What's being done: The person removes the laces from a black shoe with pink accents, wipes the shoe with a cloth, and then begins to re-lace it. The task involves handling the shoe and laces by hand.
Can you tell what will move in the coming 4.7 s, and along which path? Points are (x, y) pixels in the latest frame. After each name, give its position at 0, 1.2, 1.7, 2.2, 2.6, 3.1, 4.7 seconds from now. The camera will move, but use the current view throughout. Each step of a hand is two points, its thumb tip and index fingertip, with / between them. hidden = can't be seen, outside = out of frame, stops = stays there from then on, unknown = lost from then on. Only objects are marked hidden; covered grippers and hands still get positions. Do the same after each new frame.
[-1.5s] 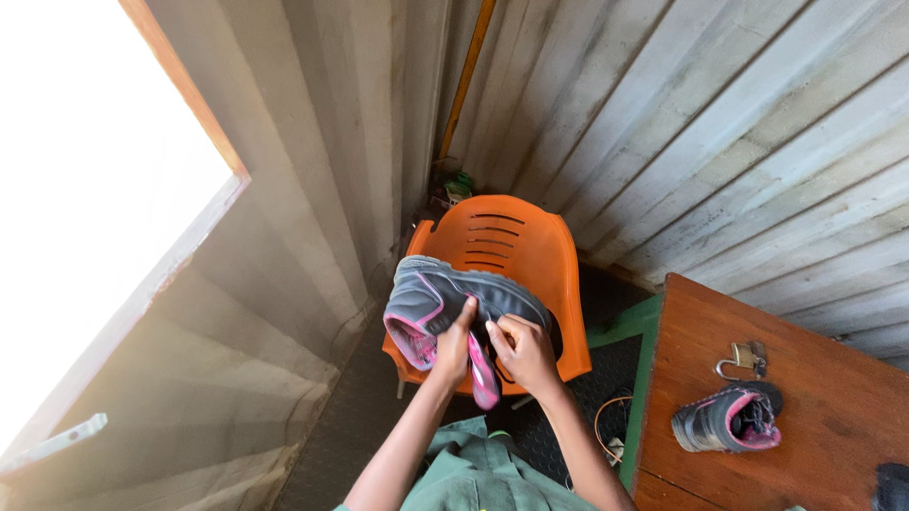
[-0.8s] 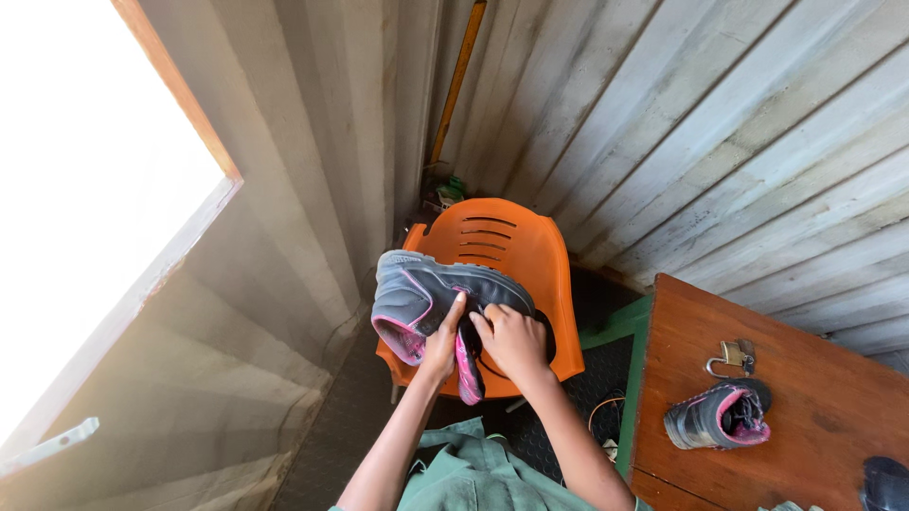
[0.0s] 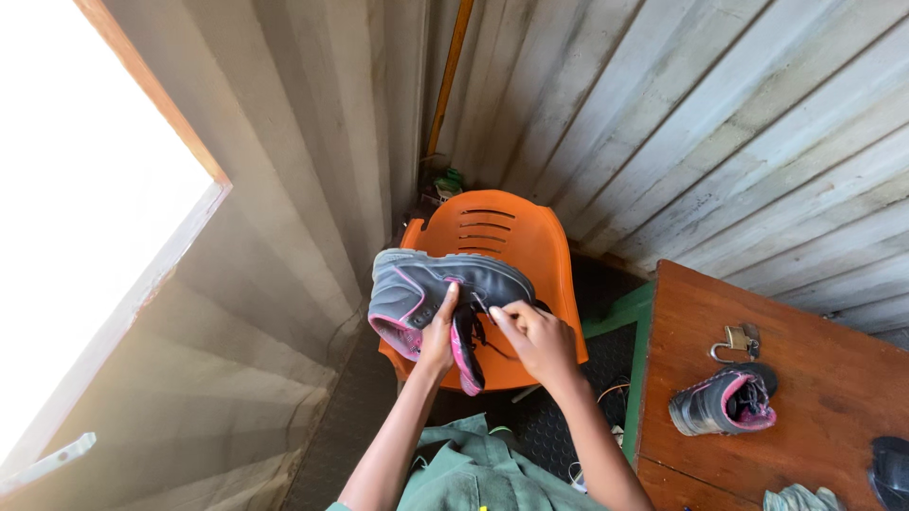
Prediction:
black shoe with pink accents: (445, 297) (494, 330) (510, 327) (457, 290) (452, 297) (466, 305) (407, 298)
dark patterned shoelace: (484, 321) (521, 281) (520, 338) (570, 317) (515, 280) (485, 323) hidden
left hand: (450, 289)/(468, 288) (499, 323)/(506, 313) (514, 327)/(522, 332) (483, 317)/(485, 313) (436, 296)/(448, 295) (449, 295)/(473, 303) (385, 298)/(397, 291)
right hand: (495, 317)/(506, 325) (536, 277)/(538, 304) (567, 282)/(558, 313) (643, 312)/(628, 343) (584, 296)/(572, 309) (496, 317)/(505, 326) unknown

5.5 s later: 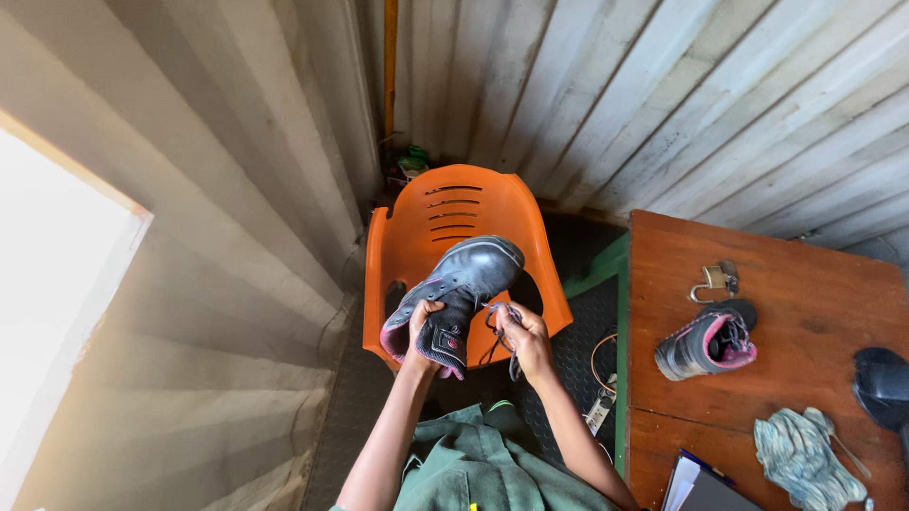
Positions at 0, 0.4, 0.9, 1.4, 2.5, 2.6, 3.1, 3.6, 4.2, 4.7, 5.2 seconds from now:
black shoe with pink accents: (454, 298) (424, 305) (390, 296) (391, 303) (409, 309) (405, 323) (440, 299) (451, 306) (436, 306) (439, 329) (422, 316)
dark patterned shoelace: (501, 338) (616, 285) (754, 324) outside stops
grey-green cloth: (805, 458) (805, 458) (805, 458) (805, 458) (791, 297) (698, 295) (399, 396) (385, 388) (400, 401) (420, 358) (517, 344)
left hand: (439, 304)/(459, 299) (411, 297)/(427, 288) (359, 307)/(377, 297) (346, 316)/(368, 305) (415, 318)/(419, 303) (425, 312)/(418, 297) (463, 335)/(450, 315) (462, 334)/(451, 316) (449, 334)/(441, 319) (454, 337)/(449, 322) (447, 323)/(443, 309)
right hand: (502, 308)/(497, 323) (667, 305)/(653, 319) (591, 260)/(583, 271) (595, 261)/(616, 272) (761, 316)/(819, 299) (688, 317)/(728, 282) (437, 388)/(412, 396) (421, 378)/(392, 382) (427, 385)/(401, 408) (445, 351)/(422, 364) (524, 341)/(507, 324)

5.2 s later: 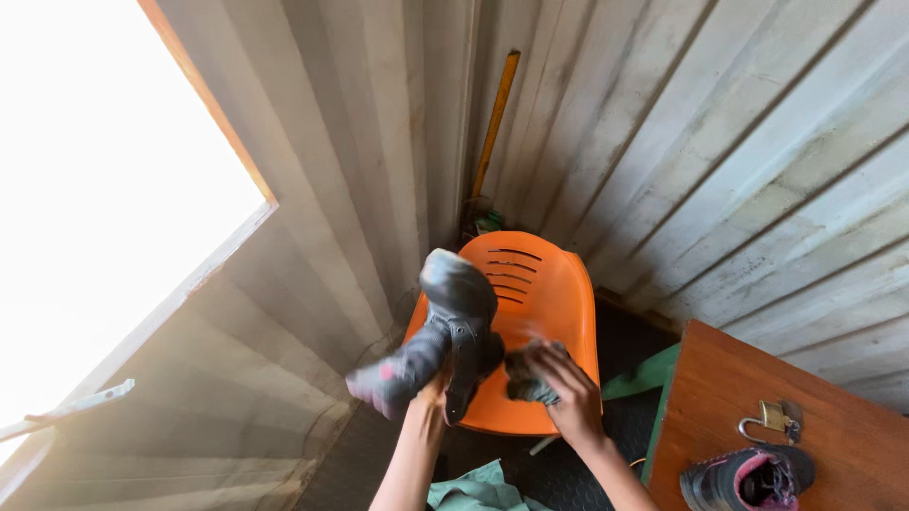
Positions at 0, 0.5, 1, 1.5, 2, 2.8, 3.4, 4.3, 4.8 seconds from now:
black shoe with pink accents: (452, 324) (457, 313) (453, 298) (458, 308) (460, 311) (331, 288) (289, 301) (403, 290) (429, 307)
dark patterned shoelace: (694, 485) (694, 485) (694, 485) (694, 485) (694, 485) (694, 485) (694, 485) (596, 470) (424, 316)
grey-green cloth: (533, 375) (468, 409) (467, 369) (479, 317) (518, 293) (493, 316) (623, 315) hidden hidden
left hand: (473, 336)/(472, 323) (490, 342)/(490, 328) (476, 328)/(474, 315) (484, 326)/(483, 313) (474, 316)/(477, 308) (337, 289)/(343, 278) (286, 305)/(293, 294) (418, 319)/(420, 304) (449, 318)/(451, 302)
right hand: (540, 375)/(527, 353) (484, 417)/(461, 408) (490, 378)/(472, 373) (506, 354)/(493, 326) (526, 327)/(525, 293) (513, 326)/(499, 302) (634, 299)/(658, 301) (834, 385)/(844, 386) (494, 320)/(491, 306)

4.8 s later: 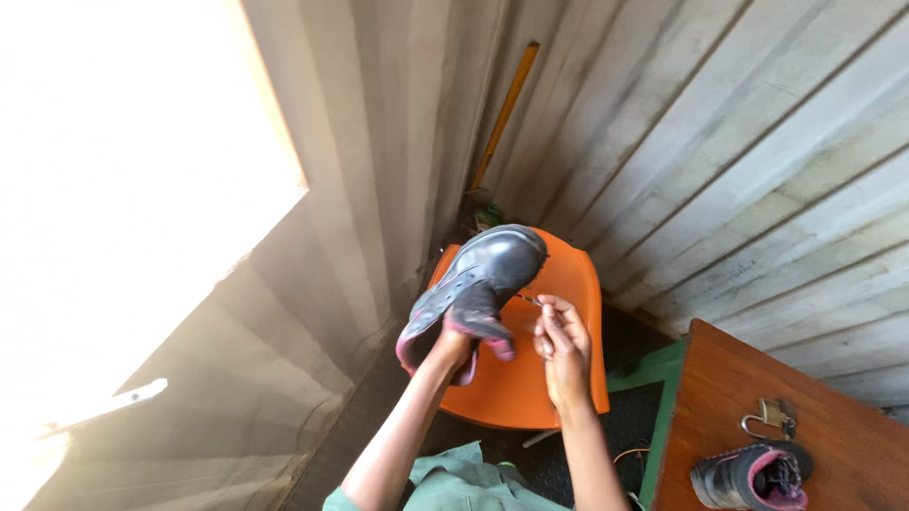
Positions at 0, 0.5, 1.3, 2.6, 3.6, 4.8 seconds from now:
black shoe with pink accents: (472, 295) (479, 314) (518, 322) (535, 315) stops
dark patterned shoelace: (528, 299) (516, 334) hidden (498, 390) stops
left hand: (492, 306)/(493, 290) (494, 336)/(496, 323) (449, 332)/(473, 328) (479, 363)/(482, 338) (410, 333)/(394, 322) (452, 371)/(446, 373)
right hand: (547, 309)/(541, 295) (499, 346)/(523, 325) (541, 315)/(579, 284) (576, 310)/(612, 289) (577, 313)/(614, 286) (570, 309)/(602, 285)

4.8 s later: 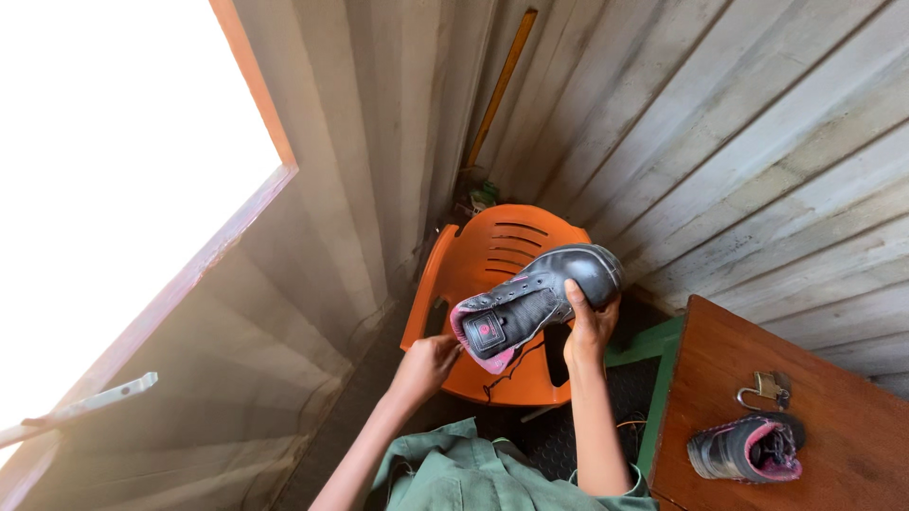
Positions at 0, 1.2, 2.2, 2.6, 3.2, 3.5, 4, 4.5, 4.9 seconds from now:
black shoe with pink accents: (534, 301) (488, 308) (451, 261) (451, 261) (445, 260) (444, 261) (451, 263) (449, 260) (421, 264)
dark patterned shoelace: (500, 375) (523, 323) (483, 372) (484, 372) (466, 364) (476, 331) (484, 319) (472, 357) (441, 357)
left hand: (453, 355)/(447, 356) (486, 313)/(498, 302) (455, 275)/(462, 259) (454, 276)/(460, 259) (456, 276)/(461, 260) (457, 277)/(461, 260) (457, 276)/(462, 262) (453, 269)/(457, 254) (434, 263)/(436, 249)
right hand: (572, 288)/(603, 265) (551, 288)/(552, 261) (487, 344)/(488, 333) (485, 341)/(488, 332) (477, 351)/(484, 325) (482, 347)/(486, 327) (488, 345)/(491, 331) (509, 344)/(509, 343) (712, 344)/(731, 349)

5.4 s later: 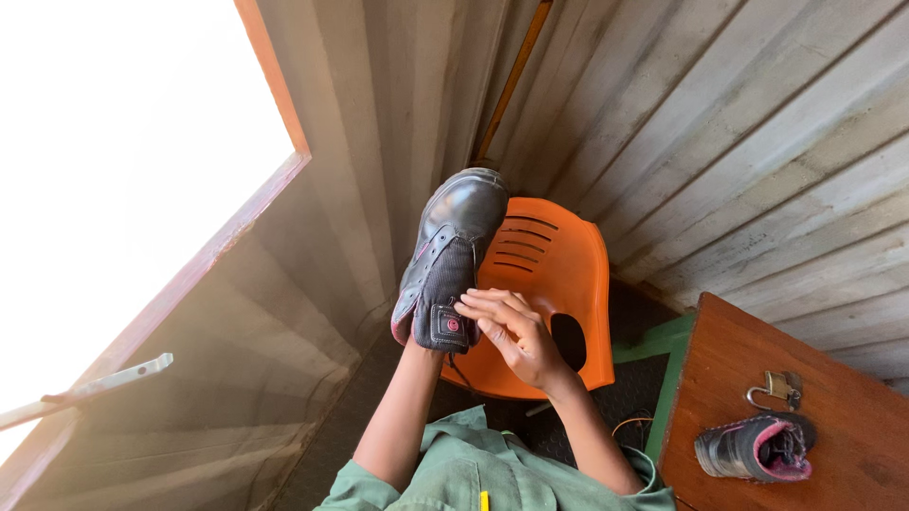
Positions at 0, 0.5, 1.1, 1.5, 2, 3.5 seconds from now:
black shoe with pink accents: (450, 258) (449, 257) (461, 263) (459, 263) (463, 250) (484, 238)
dark patterned shoelace: (460, 369) (454, 370) (476, 385) (470, 356) (466, 354) (491, 328)
left hand: (456, 260)/(458, 245) (464, 268)/(460, 249) (469, 272)/(466, 255) (472, 287)/(474, 275) (471, 263)/(473, 251) (498, 280)/(489, 251)
right hand: (475, 323)/(460, 304) (470, 342)/(481, 309) (488, 346)/(493, 322) (487, 351)/(488, 338) (475, 336)/(480, 326) (524, 281)/(526, 276)

